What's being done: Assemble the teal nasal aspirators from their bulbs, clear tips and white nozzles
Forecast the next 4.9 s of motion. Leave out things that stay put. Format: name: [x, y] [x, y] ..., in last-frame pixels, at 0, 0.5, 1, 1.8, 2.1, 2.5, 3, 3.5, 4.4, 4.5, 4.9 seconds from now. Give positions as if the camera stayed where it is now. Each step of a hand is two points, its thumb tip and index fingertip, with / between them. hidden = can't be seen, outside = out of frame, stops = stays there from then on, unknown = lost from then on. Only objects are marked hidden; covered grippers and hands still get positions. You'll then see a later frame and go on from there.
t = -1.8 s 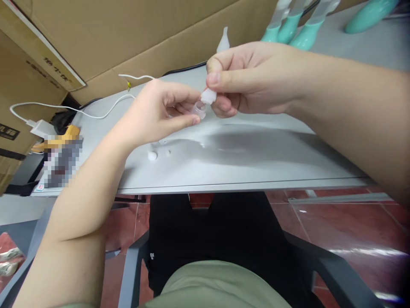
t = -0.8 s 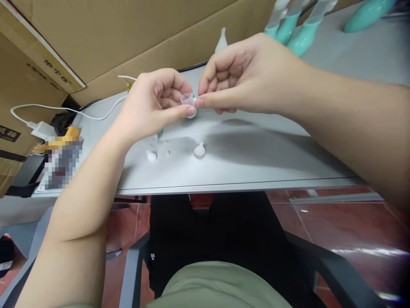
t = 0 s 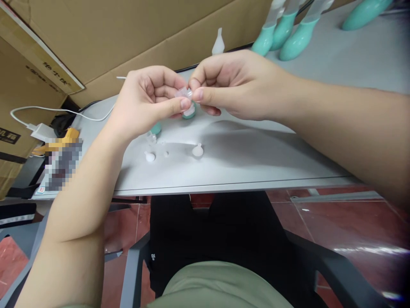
white nozzle: [198, 151] [198, 151] [198, 151] [198, 151] [198, 151] [198, 151] [198, 151] [198, 151] [191, 85] [191, 85] [191, 81]
clear plastic chamber: [186, 101] [188, 102] [188, 103] [189, 110] [189, 110] [185, 116] [187, 128] stops
tiny clear ring cap: hidden hidden [194, 98] [196, 108] [197, 108] [204, 102] [200, 134] stops
left hand: [205, 103]/[186, 94] [210, 98]/[186, 93] [210, 108]/[187, 95] [211, 127]/[189, 104] [217, 123]/[189, 105] [203, 129]/[187, 115] [183, 137]/[185, 126] [184, 121]/[197, 121] [207, 88]/[166, 98] [210, 91]/[171, 97] [204, 97]/[187, 97]
right hand: [183, 98]/[195, 100] [186, 95]/[198, 101] [186, 100]/[199, 101] [186, 111]/[200, 106] [184, 115]/[202, 106] [188, 115]/[205, 99] [208, 131]/[202, 129] [203, 116]/[200, 120] [184, 102]/[187, 83] [176, 103]/[190, 82] [181, 90]/[187, 82]

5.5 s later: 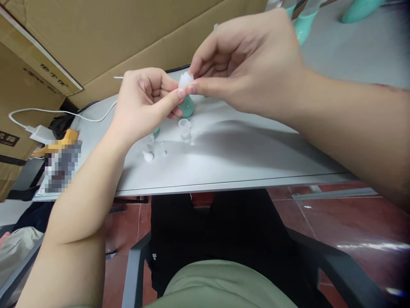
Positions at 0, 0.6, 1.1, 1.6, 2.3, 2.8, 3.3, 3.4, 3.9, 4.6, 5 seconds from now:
white nozzle: [185, 81] [183, 75] [183, 74] [184, 80] [184, 135] [189, 148] stops
teal bulb: [210, 79] [210, 79] [210, 79] [210, 79] [210, 79] [210, 79] [210, 79] [210, 79] [212, 74] [175, 95] [178, 96]
clear plastic chamber: [213, 57] [213, 57] [213, 57] [213, 57] [213, 57] [213, 57] [213, 57] [215, 55] [227, 41] [195, 78] [197, 81]
white nozzle: [216, 27] [216, 27] [216, 27] [216, 27] [216, 27] [216, 27] [216, 27] [216, 27] [244, 1] [216, 58] [217, 62]
tiny white valve: hidden hidden hidden [193, 74] [203, 142] stops
left hand: [207, 88]/[181, 98] [202, 75]/[180, 94] [189, 81]/[175, 94] [192, 91]/[179, 97] [173, 138]/[181, 143] [179, 139]/[183, 146] [183, 103]/[180, 112] [181, 97]/[177, 105] [183, 82]/[180, 80] [200, 87]/[187, 100] [200, 86]/[191, 100]
right hand: [175, 96]/[194, 83] [186, 76]/[176, 78] [189, 76]/[179, 83] [184, 87]/[190, 80] [208, 144]/[205, 143] [208, 142]/[208, 139] [206, 61]/[210, 19] [203, 66]/[207, 40] [203, 38]/[229, 40] [181, 95]/[191, 86] [186, 99]/[196, 87]

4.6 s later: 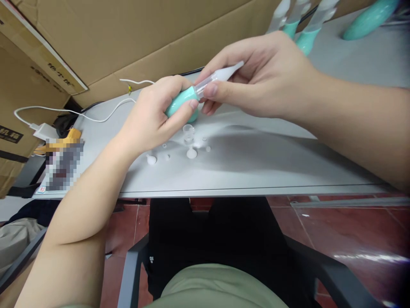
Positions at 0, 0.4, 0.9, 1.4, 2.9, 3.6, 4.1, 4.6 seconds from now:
teal bulb: [182, 102] [184, 103] [184, 105] [184, 107] [228, 101] [234, 106] stops
clear plastic chamber: [204, 88] [205, 91] [206, 96] [207, 99] [253, 41] [213, 93] [210, 99] [199, 90]
white nozzle: [227, 73] [227, 76] [226, 81] [226, 84] outside [240, 71] [228, 78] [249, 103]
left hand: [207, 96]/[193, 106] [208, 96]/[196, 107] [207, 101]/[194, 110] [215, 100]/[191, 115] [245, 97]/[240, 63] [247, 94]/[211, 87] [227, 101]/[196, 102] [212, 111]/[190, 91]
right hand: [188, 102]/[198, 94] [193, 107]/[202, 95] [198, 109]/[206, 97] [197, 99]/[206, 98] [248, 21]/[266, 23] [227, 94]/[224, 73] [202, 87]/[230, 83] [249, 121]/[238, 113]

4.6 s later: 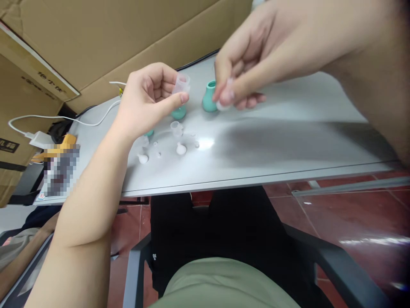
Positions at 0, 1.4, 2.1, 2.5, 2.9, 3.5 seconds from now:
clear plastic chamber: [182, 86] [178, 71] [178, 68] [180, 68] [182, 72] [180, 67]
white nozzle: [226, 95] [228, 135] stops
tiny clear ring cap: hidden hidden [186, 60] [189, 64] [192, 68] [188, 63]
left hand: [197, 106]/[175, 88] [197, 84]/[177, 83] [191, 72]/[177, 79] [188, 76]/[182, 81] [193, 84]/[183, 83] [193, 73]/[181, 77]
right hand: [224, 112]/[220, 106] [169, 77]/[192, 75] [172, 73]/[194, 74] [181, 77]/[196, 74] [183, 77]/[199, 76] [176, 71]/[196, 70]

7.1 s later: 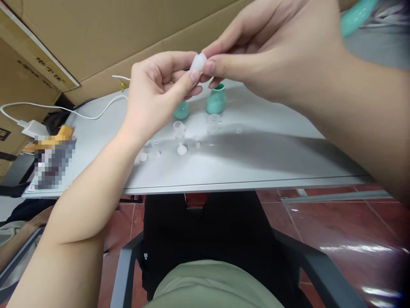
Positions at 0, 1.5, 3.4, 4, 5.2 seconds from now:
white nozzle: [199, 64] [193, 68] [221, 146] stops
white nozzle: [143, 157] [143, 157] [143, 157] [144, 157] [137, 144]
tiny white valve: [158, 153] [158, 153] [158, 153] [158, 153] [141, 140]
left hand: [313, 50]/[297, 17] [203, 68]/[197, 69] [216, 110]/[219, 111] [143, 160]/[150, 159] [148, 147]/[136, 140]
right hand: [192, 71]/[201, 65] [194, 68]/[195, 76] [235, 67]/[253, 72] [175, 145]/[173, 153] [137, 141]/[139, 138]

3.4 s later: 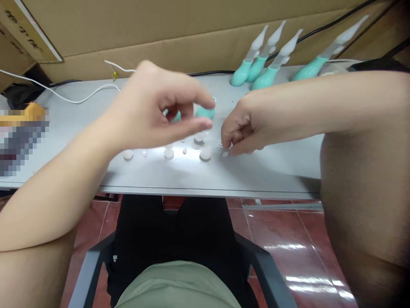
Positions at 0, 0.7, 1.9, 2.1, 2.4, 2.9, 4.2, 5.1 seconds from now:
white nozzle: [128, 154] [129, 153] [124, 138] [130, 131] [144, 92] [152, 89] [156, 96] [128, 123]
tiny white valve: [225, 154] hidden hidden hidden hidden [213, 156] hidden hidden
tiny white valve: [145, 154] [145, 154] [129, 135] [134, 128] hidden hidden hidden hidden
left hand: [206, 119]/[209, 121] [127, 156]/[135, 155] [136, 144]/[123, 133] [142, 134]/[134, 125] [152, 104]/[157, 98] [154, 97]/[151, 87] [154, 102]/[145, 99] [133, 130]/[130, 118]
right hand: [226, 84]/[239, 92] [162, 146]/[159, 153] [125, 135]/[127, 133] [132, 127]/[133, 123] [130, 88]/[153, 87] [132, 82]/[158, 85] [138, 93]/[161, 92] [140, 118]/[142, 125]

